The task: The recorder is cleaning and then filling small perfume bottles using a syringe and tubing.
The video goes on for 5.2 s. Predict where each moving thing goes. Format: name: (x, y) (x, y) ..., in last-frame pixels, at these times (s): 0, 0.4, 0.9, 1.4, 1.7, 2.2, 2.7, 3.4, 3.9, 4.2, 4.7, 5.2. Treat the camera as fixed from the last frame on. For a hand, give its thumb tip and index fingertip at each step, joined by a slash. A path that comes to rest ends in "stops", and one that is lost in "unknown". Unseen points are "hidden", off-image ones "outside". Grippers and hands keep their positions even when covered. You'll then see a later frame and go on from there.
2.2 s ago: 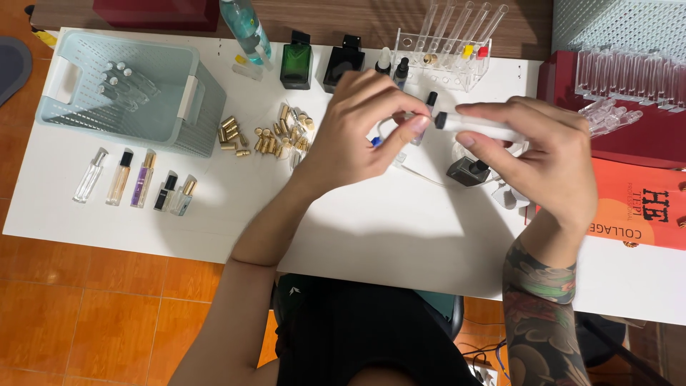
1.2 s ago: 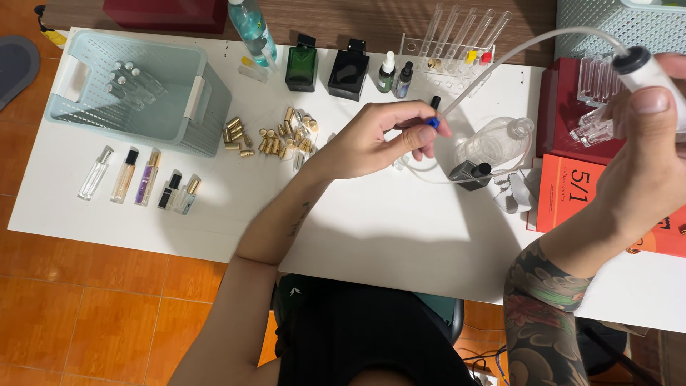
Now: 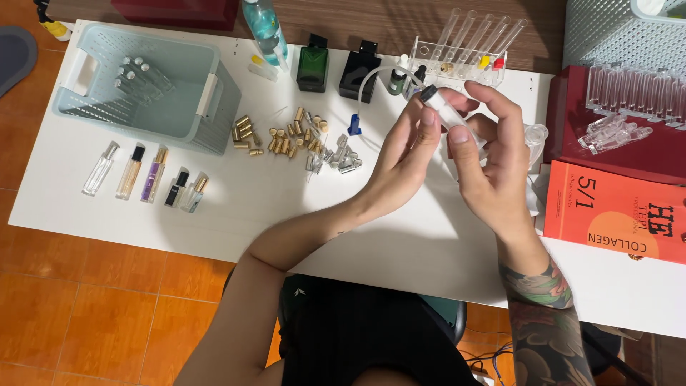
plastic syringe: (450, 118) (432, 116) (424, 114) (421, 124) (414, 137) (440, 145) (449, 173) (678, 194) outside (618, 52) (614, 90) (607, 92)
clear tubing with blue clamp: (354, 125) (342, 131) (339, 106) (338, 90) (344, 81) (377, 81) (394, 102) (510, 130) (543, 161) (492, 176) (468, 163) (473, 165)
left hand: (429, 109)/(458, 106) (408, 101)/(435, 98) (394, 89)/(434, 87) (388, 76)/(426, 94) (393, 80)/(423, 107) (421, 84)/(449, 111) (427, 104)/(454, 131) (548, 159)/(575, 177) (541, 95)/(548, 78) (498, 105)/(502, 110) (505, 114)/(503, 118) (511, 114)/(510, 119)
right hand: (455, 130)/(472, 93) (454, 130)/(467, 128) (438, 142)/(442, 150) (430, 151)/(435, 161) (418, 165)/(425, 172) (440, 198)/(446, 202) (455, 233)/(466, 237) (685, 245)/outside (670, 67)/(653, 64) (676, 49)/(614, 54) outside/(628, 112) outside/(631, 111)

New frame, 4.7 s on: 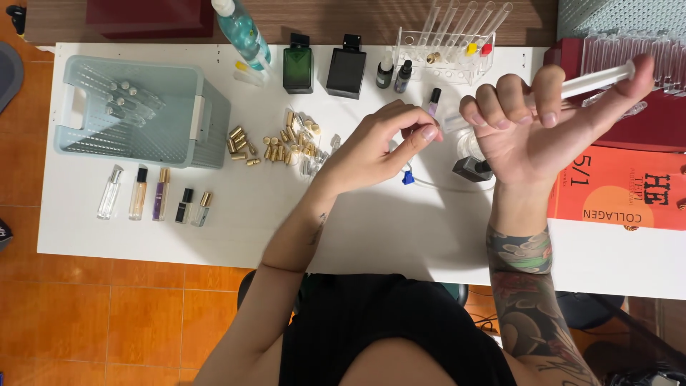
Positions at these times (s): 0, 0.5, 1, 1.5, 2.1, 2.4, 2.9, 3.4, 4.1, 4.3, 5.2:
plastic syringe: (541, 99) (535, 100) (537, 98) (539, 116) (450, 147) (415, 165) (420, 157) (428, 153) (433, 145) (434, 143) (420, 126)
clear tubing with blue clamp: (408, 177) (413, 180) (419, 179) (407, 196) (382, 166) (376, 161) (396, 138) (396, 132) (396, 123) (396, 124) (390, 125)
left hand: (432, 134)/(435, 136) (437, 135)/(440, 136) (441, 134)/(446, 138) (441, 143)/(442, 160) (359, 72)/(375, 92) (306, 41)/(332, 53) (342, 84)/(372, 65) (388, 122)/(396, 112) (388, 114)/(397, 103) (392, 122)/(397, 111) (378, 106)/(385, 106)
right hand: (653, 90)/(548, 125) (617, 73)/(553, 122) (599, 70)/(556, 113) (615, 88)/(559, 131) (415, 165)/(420, 135) (384, 188)/(389, 152) (421, 168)/(402, 137) (421, 157)/(402, 127) (406, 150)/(407, 123) (420, 144)/(405, 123) (385, 123)/(390, 123)

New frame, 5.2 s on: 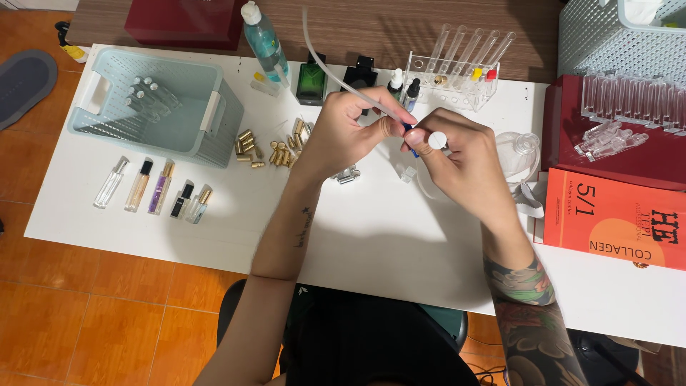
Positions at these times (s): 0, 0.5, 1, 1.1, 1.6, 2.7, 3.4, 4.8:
plastic syringe: (437, 142) (456, 132) (622, 115) (623, 119) (594, 120) (573, 142) (572, 133) (574, 127)
clear tubing with blue clamp: (411, 137) (422, 133) (385, 159) (375, 158) (375, 171) (378, 214) stops
left hand: (400, 121)/(407, 121) (416, 126)/(420, 119) (382, 140)/(393, 142) (375, 141)/(389, 143) (388, 152)/(393, 155) (404, 183)/(405, 168) (388, 187)/(385, 147) (420, 193)/(422, 174)
right hand: (406, 136)/(410, 138) (424, 127)/(436, 126) (628, 98)/(610, 105) (652, 108)/(630, 115) (676, 155)/(644, 164) (643, 125)/(595, 153) (628, 114)/(587, 140) (627, 115)/(588, 131)

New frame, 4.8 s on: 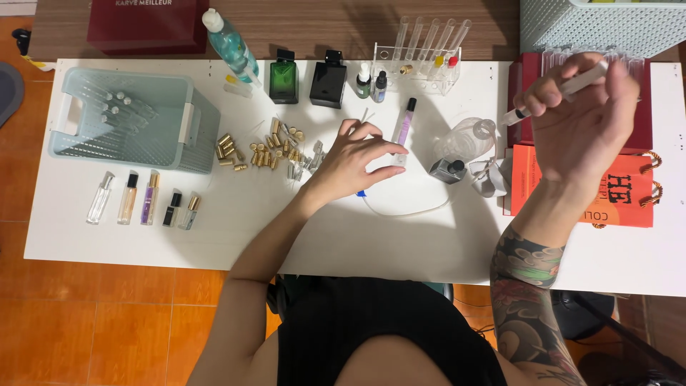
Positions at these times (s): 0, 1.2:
plastic syringe: (557, 92) (495, 113)
small clear glass bottle: (399, 159) (413, 151)
left hand: (403, 173)/(404, 153) (415, 170)/(416, 141)
right hand: (612, 75)/(571, 95) (492, 114)/(546, 80)

